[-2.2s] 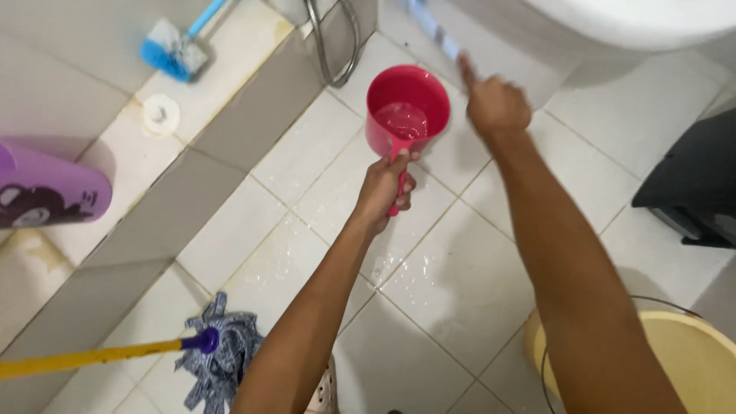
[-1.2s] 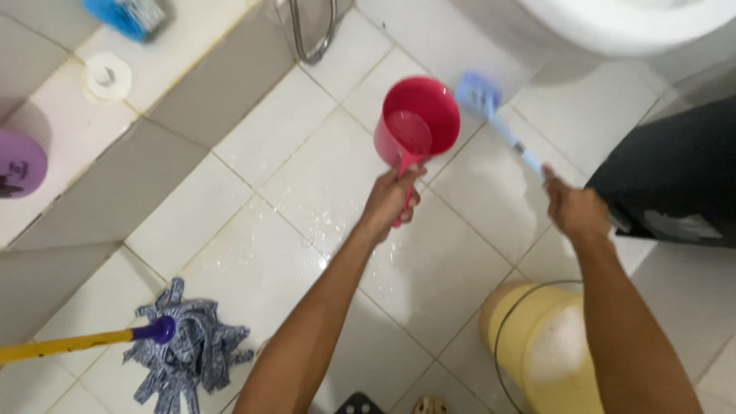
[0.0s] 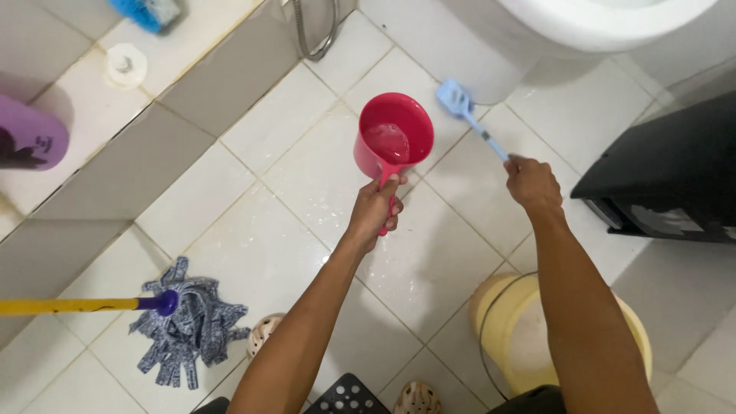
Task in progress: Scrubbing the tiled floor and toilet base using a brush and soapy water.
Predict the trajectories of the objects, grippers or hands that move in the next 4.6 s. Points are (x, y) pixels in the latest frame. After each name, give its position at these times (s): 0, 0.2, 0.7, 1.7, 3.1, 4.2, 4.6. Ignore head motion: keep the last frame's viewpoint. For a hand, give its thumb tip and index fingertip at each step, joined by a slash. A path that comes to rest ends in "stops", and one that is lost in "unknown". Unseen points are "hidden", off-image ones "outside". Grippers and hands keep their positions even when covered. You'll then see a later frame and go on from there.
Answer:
red plastic water dipper: (393, 137) (371, 145) (323, 158) (253, 191) (279, 184) (307, 171) (303, 175)
pale blue long-handled scrub brush: (477, 128) (451, 84) (407, 53) (334, 121) (399, 130) (417, 157) (384, 143)
left hand: (392, 178)/(408, 184) (368, 187)/(385, 194) (326, 197)/(345, 203) (262, 231)/(282, 229) (284, 222)/(303, 224) (312, 209)/(329, 211) (308, 213)/(325, 214)
right hand: (510, 161)/(512, 152) (485, 127)/(487, 110) (416, 93)/(423, 66) (360, 166)/(355, 157) (421, 183)/(418, 183) (443, 209)/(439, 209) (419, 191)/(412, 193)

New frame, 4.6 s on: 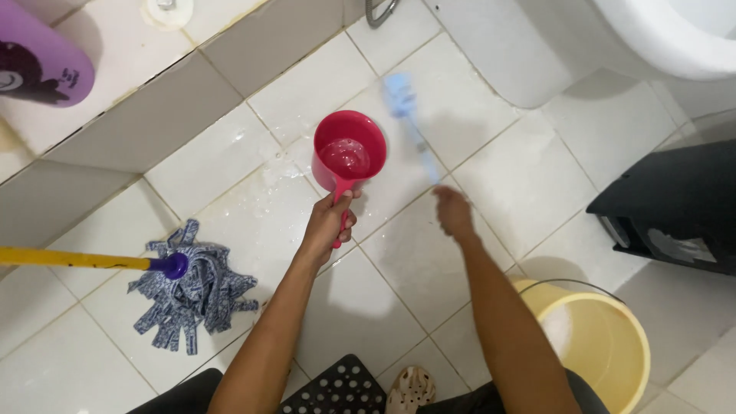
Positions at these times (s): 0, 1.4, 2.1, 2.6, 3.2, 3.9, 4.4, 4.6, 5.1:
red plastic water dipper: (348, 152) (316, 152) outside hidden hidden hidden hidden hidden hidden
pale blue long-handled scrub brush: (417, 138) (358, 181) (585, 106) hidden hidden hidden hidden hidden hidden
left hand: (348, 190)/(361, 195) (326, 196)/(340, 199) (149, 176)/(287, 210) unknown
right hand: (443, 191)/(436, 192) (374, 195)/(374, 198) (615, 224)/(547, 238) unknown

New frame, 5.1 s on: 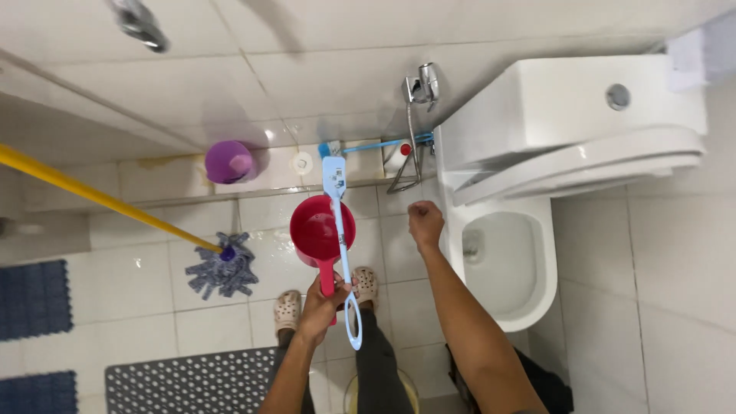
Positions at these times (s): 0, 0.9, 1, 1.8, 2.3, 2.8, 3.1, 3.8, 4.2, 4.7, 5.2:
red plastic water dipper: (321, 231) (358, 214) (358, 213) (378, 206) (351, 220) (231, 291) (173, 328) outside outside outside outside
pale blue long-handled scrub brush: (340, 238) (373, 220) (373, 220) (400, 216) (376, 231) (261, 290) (206, 326) outside outside outside outside
white cleaner bottle with red cap: (398, 158) (407, 166) (410, 165) (485, 174) (472, 197) (303, 264) (201, 318) outside outside outside outside
left hand: (347, 286)/(342, 279) (381, 252)/(376, 248) (380, 252)/(377, 246) (405, 260)/(399, 251) (381, 281)/(373, 274) (277, 341)/(270, 332) (222, 376)/(218, 365) outside outside outside outside
right hand: (411, 208)/(411, 208) (408, 160)/(419, 164) (410, 164)/(417, 169) (504, 174)/(515, 165) (492, 192)/(504, 180) (319, 257)/(331, 238) (208, 310)/(226, 277) outside outside outside outside

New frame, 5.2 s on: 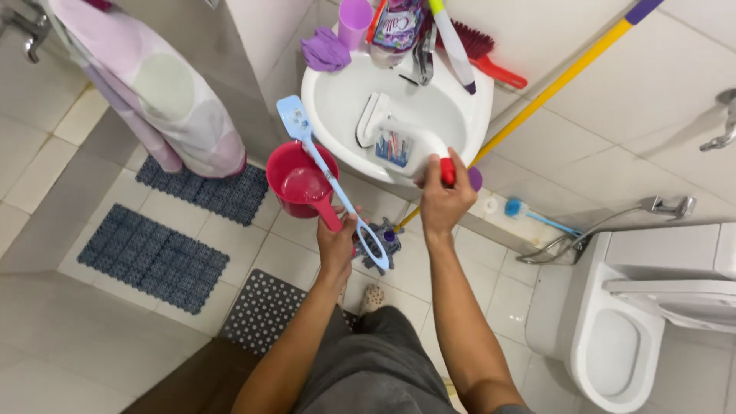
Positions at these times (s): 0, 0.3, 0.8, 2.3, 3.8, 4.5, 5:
red plastic water dipper: (302, 181) (300, 182) (316, 203) (574, 275) (552, 241) (540, 239) (546, 241)
pale blue long-handled scrub brush: (329, 176) (325, 179) (343, 202) (586, 295) (561, 249) (549, 248) (556, 251)
white cleaner bottle with red cap: (408, 152) (413, 130) (401, 127) (463, 152) hidden hidden hidden
bright blue toilet brush with blue-white bristles: (543, 220) (543, 220) (543, 220) (543, 220) (543, 220) (542, 252) (539, 266)
left hand: (355, 217)/(343, 210) (349, 220)/(339, 214) (365, 239)/(354, 234) (570, 328)/(564, 316) (567, 275)/(561, 270) (554, 276)/(547, 270) (559, 281)/(552, 275)
right hand: (435, 160)/(447, 148) (417, 145)/(433, 137) (412, 172)/(423, 161) (582, 324)/(575, 319) (548, 237)/(547, 237) (536, 242)/(535, 240) (571, 255)/(569, 253)

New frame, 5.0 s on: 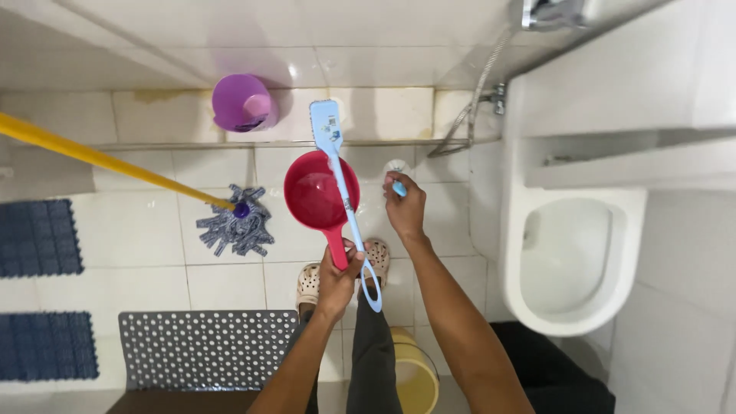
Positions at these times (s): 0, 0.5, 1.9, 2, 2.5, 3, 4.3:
red plastic water dipper: (320, 193) (433, 235) (425, 217) (407, 205) (383, 183) (287, 216) (456, 345)
pale blue long-handled scrub brush: (345, 199) (456, 254) (477, 240) (493, 244) (455, 255) (408, 256) (471, 407)
bright blue toilet brush with blue-white bristles: (398, 184) (538, 296) (568, 280) stops
left hand: (362, 253)/(353, 244) (450, 311)/(441, 296) (435, 288)/(429, 274) (424, 274)/(417, 264) (378, 239)/(386, 245) (286, 274)/(305, 295) (435, 364)/(431, 356)
right hand: (387, 180)/(388, 176) (545, 319)/(547, 309) (459, 275)/(453, 269) (468, 273)/(461, 265) (444, 278)/(437, 273) (402, 280)/(391, 274) outside/(454, 407)

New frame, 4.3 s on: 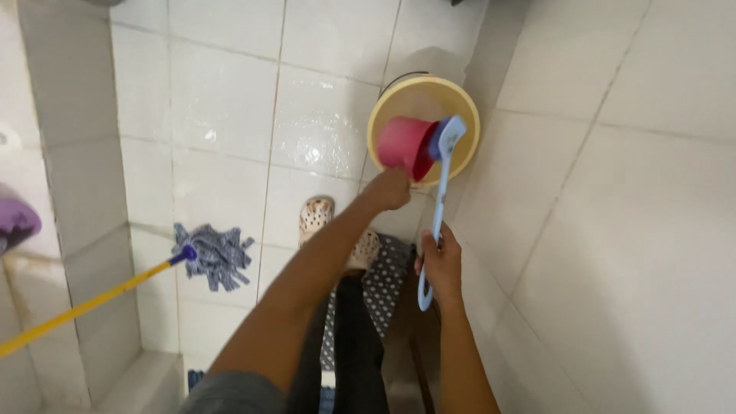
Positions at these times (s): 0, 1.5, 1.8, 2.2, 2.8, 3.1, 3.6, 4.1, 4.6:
red plastic water dipper: (407, 146) (399, 140) (402, 163) (292, 194) outside outside outside outside outside
pale blue long-handled scrub brush: (442, 198) (431, 200) (448, 245) (299, 339) outside outside outside (42, 41) (47, 12)
left hand: (406, 190)/(400, 185) (391, 168)/(387, 174) (381, 208)/(375, 207) (302, 280)/(302, 265) (40, 302)/(41, 289) (5, 238)/(4, 230) outside (58, 180)/(54, 182) (70, 168)/(66, 170)
right hand: (425, 227)/(427, 217) (423, 222)/(425, 213) (428, 294)/(436, 274) outside/(322, 366) outside/(18, 368) outside outside/(7, 115) (97, 87)/(93, 67) (124, 51)/(127, 40)

